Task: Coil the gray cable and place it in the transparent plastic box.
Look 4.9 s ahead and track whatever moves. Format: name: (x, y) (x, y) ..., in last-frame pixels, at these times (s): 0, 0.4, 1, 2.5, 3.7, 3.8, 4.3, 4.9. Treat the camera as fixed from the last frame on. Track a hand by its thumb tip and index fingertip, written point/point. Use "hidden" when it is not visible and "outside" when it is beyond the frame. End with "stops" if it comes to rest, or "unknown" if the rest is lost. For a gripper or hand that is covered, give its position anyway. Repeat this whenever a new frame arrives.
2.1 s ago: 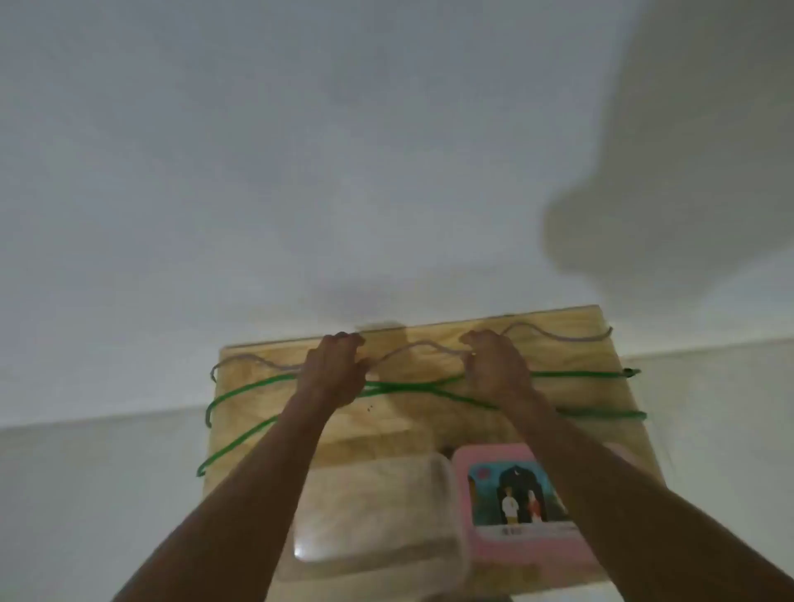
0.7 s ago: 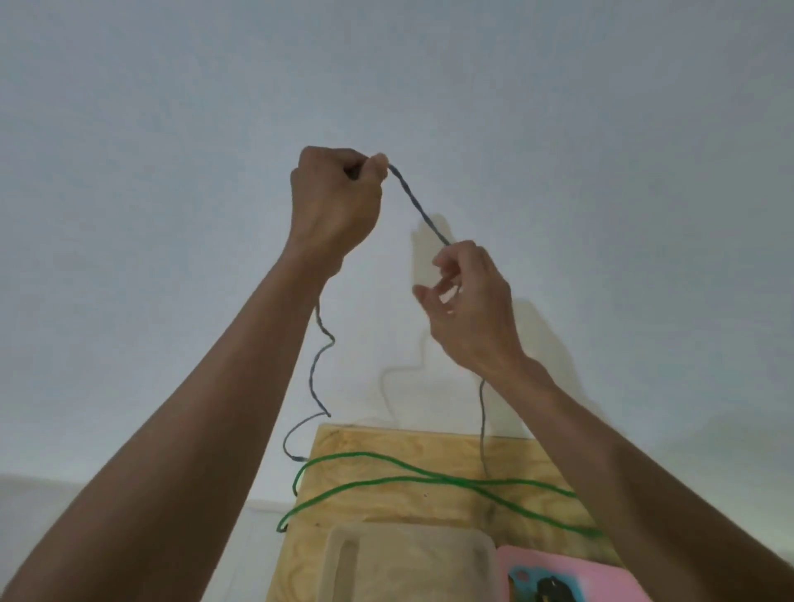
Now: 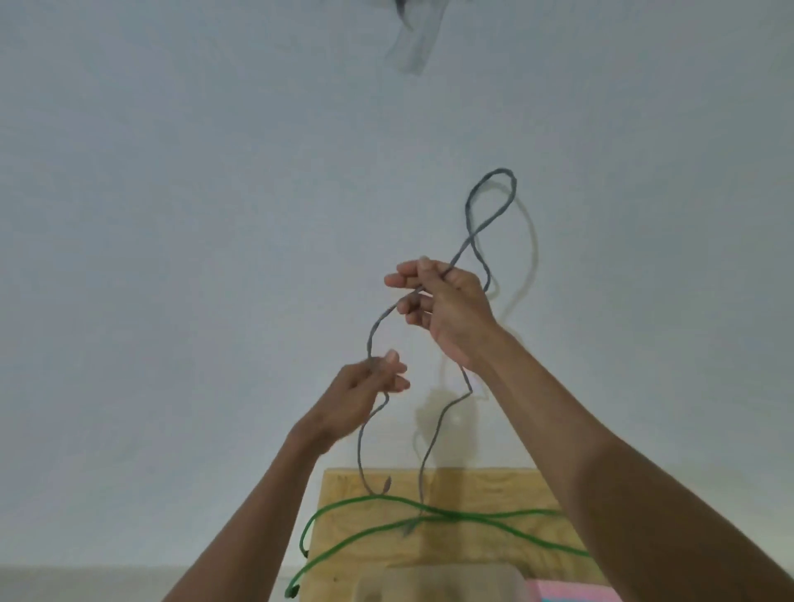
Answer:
gray cable: (473, 236) (460, 297) (496, 280) (428, 341) (457, 333) (447, 323) (452, 352) (436, 318)
left hand: (397, 354)/(408, 378) (325, 319)/(351, 342) (397, 378)/(410, 412) (427, 293)/(450, 291) (471, 293)/(483, 318) (459, 277)/(474, 300) (440, 292)/(469, 362) (438, 263)/(456, 285)
right hand: (420, 261)/(400, 273) (373, 428)/(388, 404) (403, 351)/(392, 358) (413, 366)/(423, 377) (445, 326)/(447, 338) (434, 344)/(444, 363) (453, 320)/(452, 312) (436, 368)/(419, 363)

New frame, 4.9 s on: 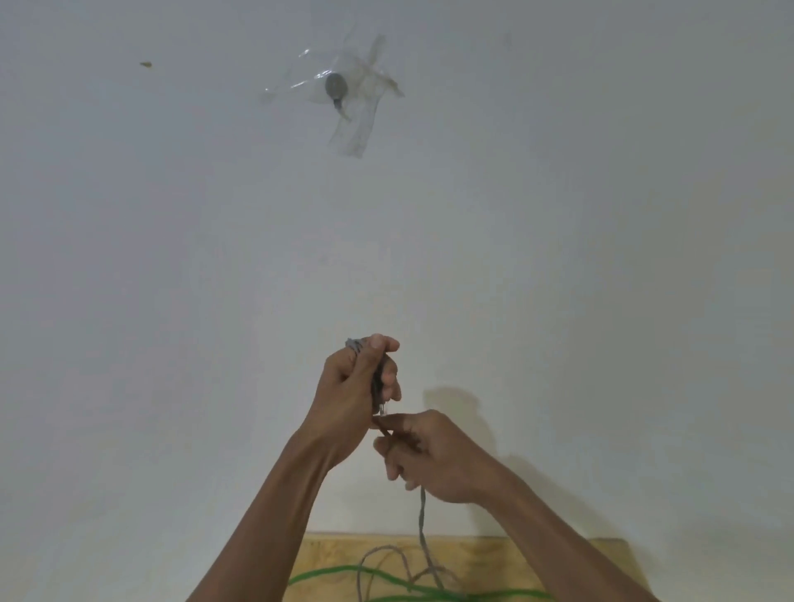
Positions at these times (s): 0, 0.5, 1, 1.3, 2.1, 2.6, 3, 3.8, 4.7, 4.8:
gray cable: (377, 387) (390, 417) (392, 409) (387, 400) (401, 431) (397, 392) (382, 371) (424, 433) (415, 456) (418, 438)
left hand: (378, 333)/(398, 354) (397, 357)/(394, 421) (397, 360)/(419, 418) (392, 346)/(405, 367) (392, 362)/(423, 436) (391, 333)/(410, 356) (363, 322)/(383, 331) (425, 373)/(447, 439) (417, 391)/(435, 460) (410, 376)/(445, 446)
right hand: (378, 440)/(361, 434) (404, 411)/(393, 422) (388, 369)/(394, 375) (387, 423)/(403, 463) (405, 395)/(411, 385) (398, 408)/(397, 448) (400, 435)/(384, 430) (412, 389)/(420, 392) (419, 406)/(427, 398) (420, 384)/(423, 386)

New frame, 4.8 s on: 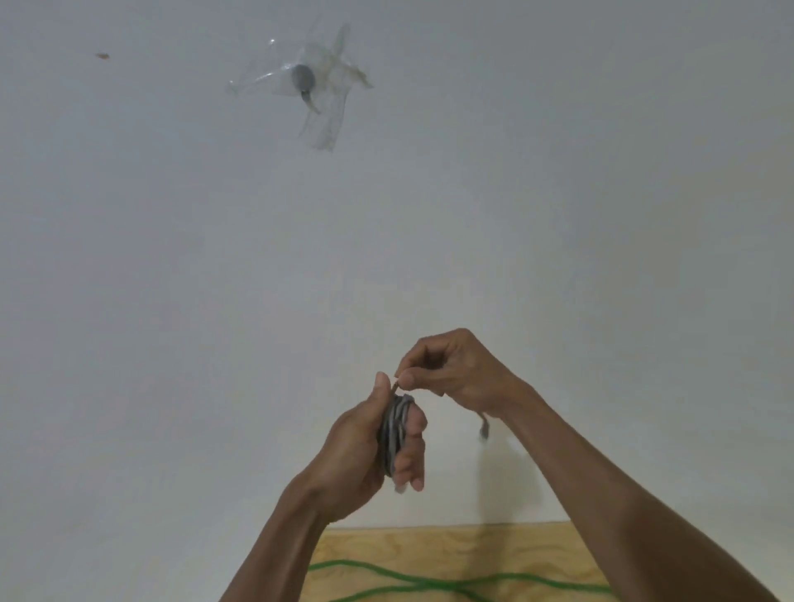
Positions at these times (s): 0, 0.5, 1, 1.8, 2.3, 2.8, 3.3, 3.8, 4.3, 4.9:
gray cable: (395, 431) (376, 404) (368, 429) (390, 429) (361, 413) (363, 412) (364, 414) (373, 402) (379, 408) (382, 407)
left hand: (385, 369)/(420, 437) (376, 353)/(396, 397) (373, 364)/(383, 443) (363, 352)/(399, 408) (317, 361)/(356, 400) (328, 357)/(368, 391) (332, 367)/(358, 404) (345, 361)/(366, 394) (345, 375)/(365, 404) (342, 379)/(373, 399)
right hand: (397, 377)/(400, 379) (388, 446)/(393, 471) (375, 415)/(394, 400) (376, 398)/(394, 394) (371, 401)/(365, 399) (362, 407)/(360, 395) (353, 398)/(358, 386) (364, 392)/(365, 382) (367, 403)/(372, 394) (364, 400)/(375, 387)

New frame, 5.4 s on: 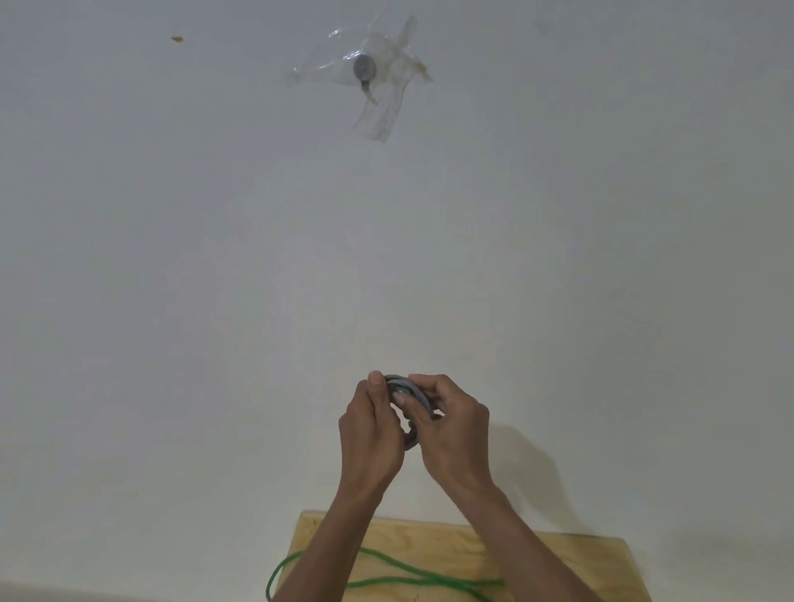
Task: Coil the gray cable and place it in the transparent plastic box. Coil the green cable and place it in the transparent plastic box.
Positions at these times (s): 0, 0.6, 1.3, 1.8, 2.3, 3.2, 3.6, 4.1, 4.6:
gray cable: (408, 405) (398, 418) (390, 429) (383, 454) (376, 585) outside stops
green cable: (440, 578) (440, 578) (440, 578) (440, 578) (440, 578) (440, 578) (440, 578) (440, 578) (468, 518)
left hand: (373, 370)/(401, 399) (360, 380)/(394, 410) (357, 387)/(388, 411) (348, 409)/(380, 430) (315, 546)/(322, 549) outside outside (354, 578)/(352, 556) (393, 559)/(408, 543)
right hand: (400, 395)/(406, 382) (400, 407)/(404, 390) (395, 413)/(398, 397) (393, 443)/(395, 425) (381, 573)/(380, 554) outside outside outside/(441, 594) (502, 593)/(493, 584)

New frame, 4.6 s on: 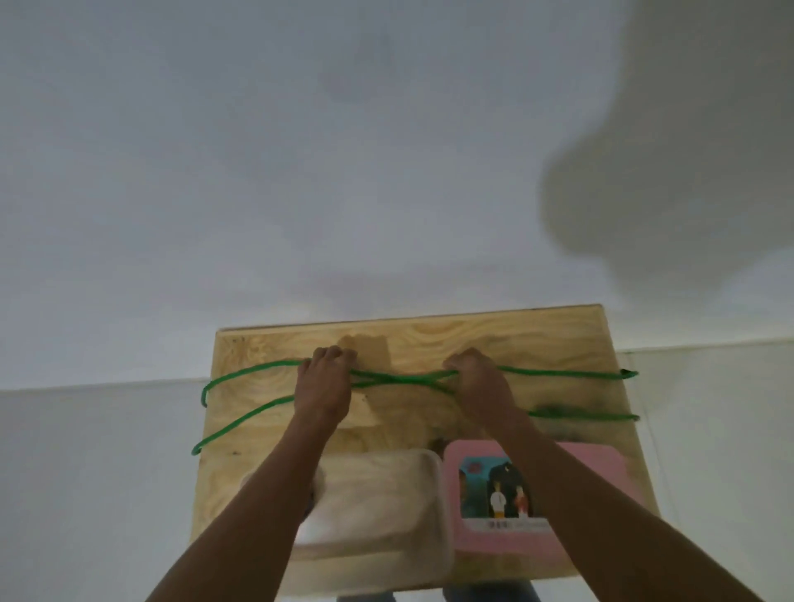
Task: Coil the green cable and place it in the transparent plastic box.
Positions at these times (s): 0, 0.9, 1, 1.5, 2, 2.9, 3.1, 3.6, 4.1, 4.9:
left hand: (332, 372)/(351, 348) (131, 283)/(152, 263) (93, 259)/(124, 246) (39, 337)/(203, 354) (357, 520)/(405, 575) unknown
right hand: (459, 383)/(449, 372) (350, 303)/(347, 261) (269, 348)/(272, 295) (125, 386)/(121, 368) (231, 3)/outside (236, 444)/(303, 472) (245, 453)/(214, 450) unknown

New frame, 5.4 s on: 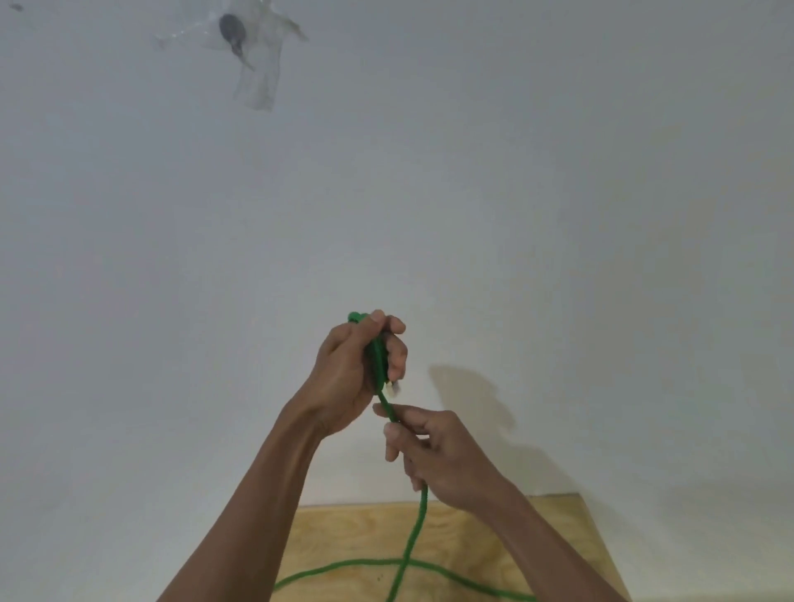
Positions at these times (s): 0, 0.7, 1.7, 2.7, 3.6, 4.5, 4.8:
green cable: (378, 364) (391, 427) (380, 416) (392, 441) (382, 431) (384, 436) (391, 452)
left hand: (381, 313)/(404, 335) (384, 363)/(421, 433) (403, 380)/(403, 435) (368, 366)/(390, 429) (363, 371)/(384, 411) (361, 388)/(371, 409) (372, 402)/(380, 424)
right hand: (387, 422)/(372, 411) (387, 373)/(397, 361) (403, 433)/(401, 417) (380, 400)/(387, 397) (380, 420)/(383, 416) (384, 423)/(382, 390) (387, 439)/(388, 404)

